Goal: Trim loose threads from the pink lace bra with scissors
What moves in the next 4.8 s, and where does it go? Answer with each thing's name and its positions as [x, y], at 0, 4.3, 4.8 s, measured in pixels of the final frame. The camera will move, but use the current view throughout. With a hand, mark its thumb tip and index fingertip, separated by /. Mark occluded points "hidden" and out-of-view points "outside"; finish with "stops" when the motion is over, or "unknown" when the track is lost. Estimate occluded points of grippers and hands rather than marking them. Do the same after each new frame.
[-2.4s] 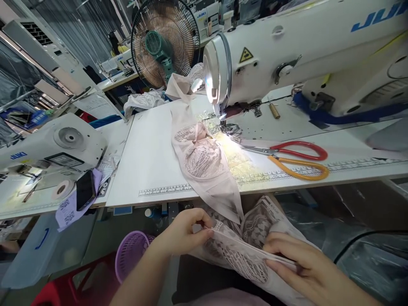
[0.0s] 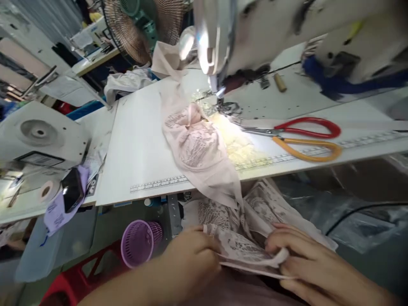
pink lace bra: [245, 253] [247, 242] [255, 247]
left hand: [218, 265]/[222, 275] [214, 208]/[210, 211] [245, 224]/[223, 207]

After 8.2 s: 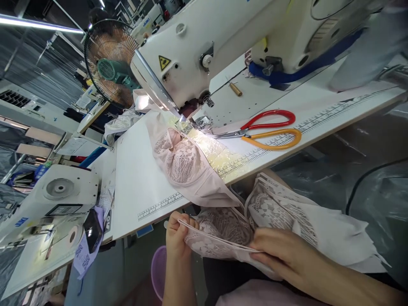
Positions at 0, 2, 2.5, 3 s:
pink lace bra: [223, 247] [243, 250] [231, 260] [248, 266]
right hand: [252, 249]/[255, 264] [317, 240]/[328, 253] [319, 219]/[318, 225] unknown

